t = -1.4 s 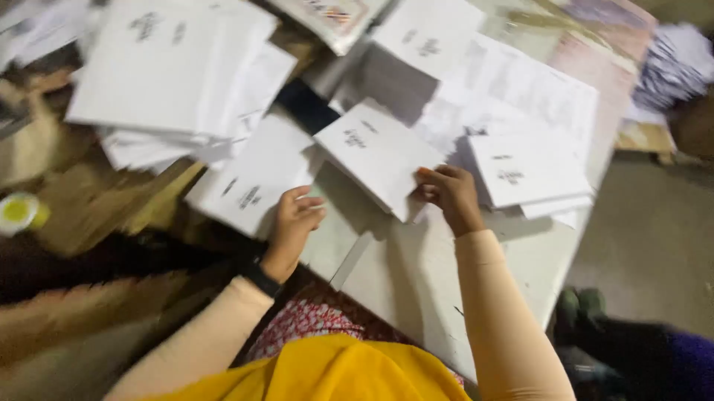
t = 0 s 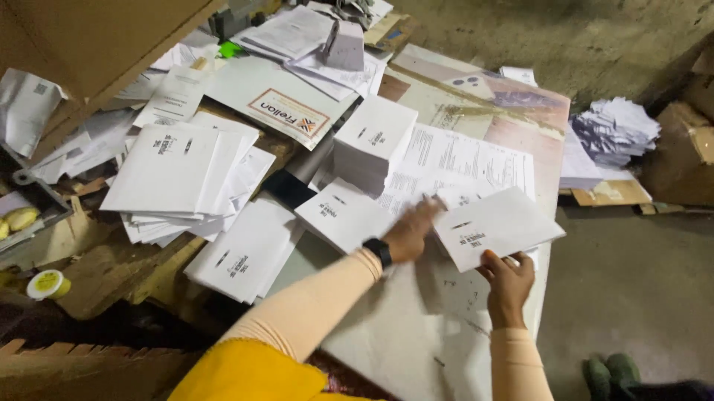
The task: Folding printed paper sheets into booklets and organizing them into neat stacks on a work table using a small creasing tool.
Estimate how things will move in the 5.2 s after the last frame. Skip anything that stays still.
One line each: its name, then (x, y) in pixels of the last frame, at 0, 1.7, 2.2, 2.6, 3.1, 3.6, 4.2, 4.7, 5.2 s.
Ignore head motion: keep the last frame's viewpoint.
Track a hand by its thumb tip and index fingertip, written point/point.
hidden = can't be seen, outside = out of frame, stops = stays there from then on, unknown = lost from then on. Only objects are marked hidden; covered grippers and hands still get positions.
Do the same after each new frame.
folded white sheet with title page: (496, 227) outside (460, 357) (455, 351) (436, 345) (428, 341) (469, 350) (484, 360) (484, 365)
folded sheets with umbrella illustration: (496, 232) outside (452, 357) (451, 353) (433, 347) (406, 336) (388, 334) stops
small flat yellow creasing tool: (331, 314) (331, 314) (331, 314) (331, 314) (331, 314) (331, 314) (331, 314) (333, 307) (340, 302)
left hand: (413, 231)/(445, 202) outside (403, 342)/(411, 335) (405, 351)/(411, 342) (390, 348)/(399, 337) (384, 350)/(391, 330) (349, 336)/(343, 312) (307, 323)/(315, 309) (325, 326)/(328, 316)
right hand: (485, 251)/(508, 249) outside (480, 381)/(482, 362) (471, 373)/(473, 353) (454, 362)/(456, 344) (447, 372)/(454, 364) (484, 377)/(500, 368) (504, 386)/(522, 369) (513, 390)/(537, 390)

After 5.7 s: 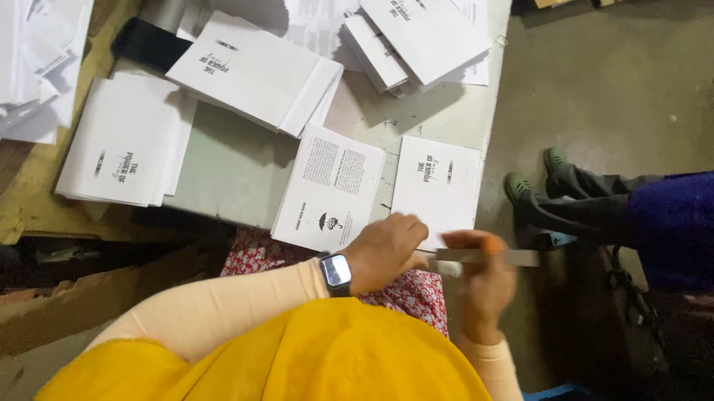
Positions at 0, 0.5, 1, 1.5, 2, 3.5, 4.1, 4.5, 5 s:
folded white sheet with title page: (437, 192) (441, 189) (439, 190) (431, 188) (436, 186) (433, 182) (425, 173) (428, 174) (427, 182)
small flat yellow creasing tool: (488, 257) (537, 254) (496, 214) (489, 209) (489, 210) (418, 232) (394, 195) (397, 158) (394, 211)
left hand: (422, 258)/(423, 235) (426, 241)/(425, 228) (410, 244)/(414, 212) (361, 218)/(378, 189) (392, 236)/(418, 223) (401, 255)/(413, 239) (397, 249)/(404, 242) (402, 253)/(410, 237) (381, 208)/(379, 210)
right hand: (489, 234)/(458, 232) (527, 236)/(500, 239) (460, 219)/(472, 208) (449, 221)/(468, 209) (453, 220)/(470, 214) (423, 231)/(402, 208) (402, 192)/(389, 175) (404, 161)/(392, 144) (399, 211)/(379, 192)

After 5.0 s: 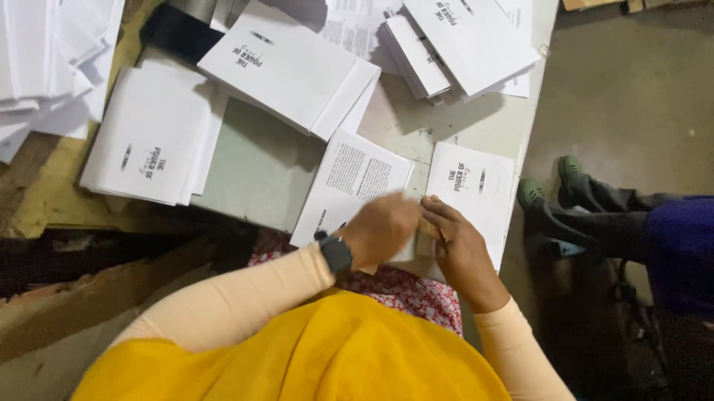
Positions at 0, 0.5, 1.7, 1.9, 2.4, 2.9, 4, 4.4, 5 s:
folded white sheet with title page: (469, 203) (466, 209) (474, 213) (477, 211) (480, 212) (491, 217) (460, 202) (452, 194) (455, 209)
small flat yellow creasing tool: (432, 229) (417, 277) (557, 313) (620, 385) (537, 281) (555, 279) (417, 257) (456, 199) (477, 196)
left hand: (415, 223)/(412, 224) (432, 186)/(440, 160) (449, 251)/(459, 226) (448, 253)/(457, 226) (439, 256)/(454, 231) (460, 268)/(468, 223) (409, 211)/(388, 217) (407, 213)/(386, 220) (392, 165)/(391, 142)
right hand: (436, 230)/(416, 207) (435, 284)/(407, 248) (552, 288)/(548, 268) (618, 337)/(630, 300) (517, 285)/(510, 267) (506, 262)/(526, 259) (431, 248)/(416, 222) (462, 198)/(454, 177) (457, 203)/(477, 192)

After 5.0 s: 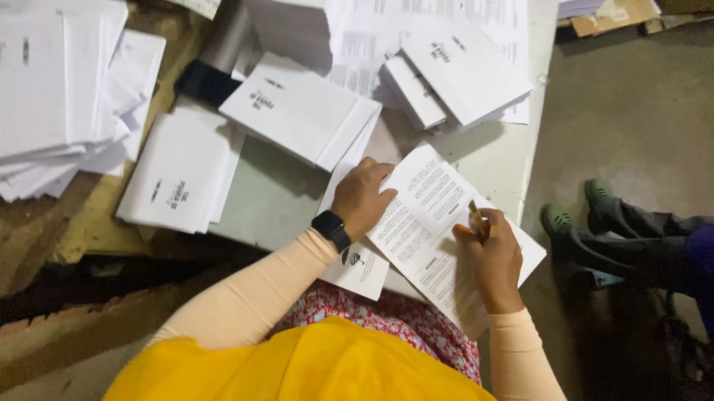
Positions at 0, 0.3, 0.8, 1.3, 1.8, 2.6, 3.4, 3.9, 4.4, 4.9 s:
small flat yellow creasing tool: (477, 221) (478, 221) (478, 222) (478, 222) (483, 221) (485, 221) (474, 204) (453, 222) (472, 283) (443, 238)
left hand: (392, 194)/(391, 172) (395, 189)/(398, 165) (401, 174)/(406, 158) (410, 185)/(401, 177) (415, 184)/(402, 169) (435, 249)/(453, 214) (429, 274)/(453, 236) (428, 268)/(436, 207) (415, 247)/(430, 195) (411, 276)/(435, 200)
right hand: (457, 228)/(478, 216) (460, 226)/(480, 215) (461, 226)/(480, 216) (460, 228)/(480, 217) (460, 227)/(480, 224) (458, 230)/(478, 225) (475, 208)/(481, 206) (461, 227)/(457, 219) (425, 284)/(417, 283) (449, 246)/(450, 239)

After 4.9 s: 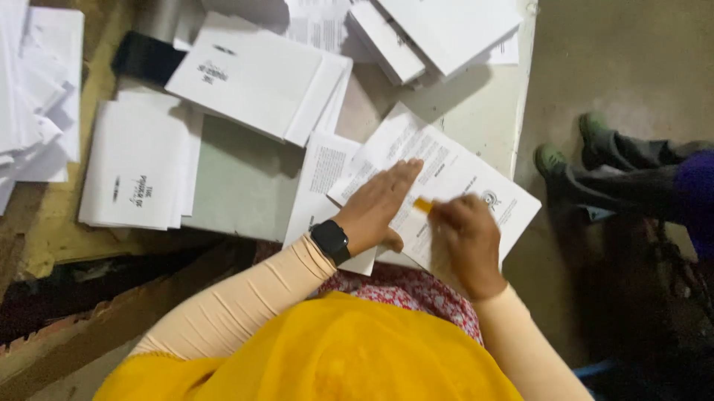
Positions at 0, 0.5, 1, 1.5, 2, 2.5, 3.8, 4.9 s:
folded white sheet with title page: (435, 195) (430, 204) (437, 212) (437, 201) (475, 211) (475, 209) (475, 202) (478, 202)
small flat yellow creasing tool: (430, 208) (494, 145) (468, 234) (469, 211) (513, 236) (535, 211) (522, 215) (524, 226)
left hand: (399, 253)/(417, 170) (398, 252)/(415, 170) (357, 219)/(336, 184) (369, 212)/(335, 168) (406, 231)/(432, 203) (424, 250)/(447, 231) (424, 254)/(454, 243) (427, 265)/(457, 258)
right hand: (436, 217)/(437, 209) (491, 154)/(496, 152) (470, 230)/(469, 229) (471, 205)/(467, 206) (545, 213)/(503, 212) (487, 217)/(514, 208) (469, 233)/(498, 216) (471, 238)/(498, 213)

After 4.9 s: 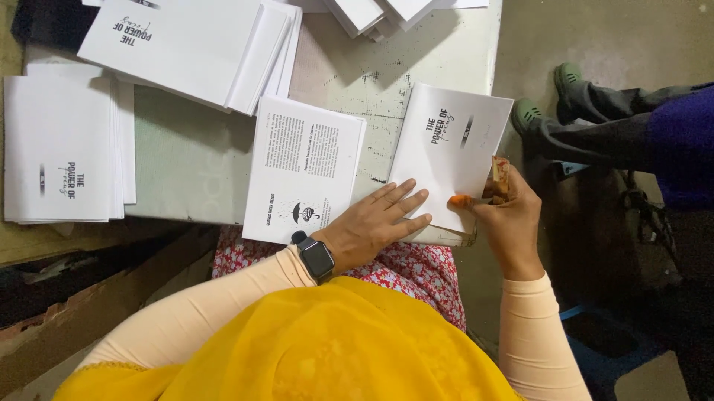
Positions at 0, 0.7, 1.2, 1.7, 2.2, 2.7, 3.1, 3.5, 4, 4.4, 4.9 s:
folded white sheet with title page: (450, 157) (438, 158) (436, 153) (435, 155) (438, 154) (445, 161) (438, 164) stops
small flat yellow creasing tool: (499, 179) (472, 156) (402, 161) (419, 79) (392, 161) (387, 209) (417, 219) (399, 202) (336, 208) (336, 207) (357, 208)
left hand: (401, 229)/(431, 219) (406, 241)/(427, 221) (405, 244)/(425, 224) (405, 237)/(428, 218) (393, 224)/(398, 219) (390, 138)/(403, 129) (332, 156)/(376, 136) (247, 219)/(228, 195) (249, 227)/(233, 200) (239, 227)/(232, 196) (256, 220)/(248, 209)
right hand: (444, 197)/(472, 168) (472, 171)/(470, 171) (416, 163)/(415, 163) (429, 89)/(435, 84) (411, 167)/(402, 166) (407, 216)/(396, 211) (431, 231)/(426, 226) (396, 219)/(399, 207) (337, 235)/(336, 209) (333, 237)/(335, 207) (349, 236)/(354, 206)

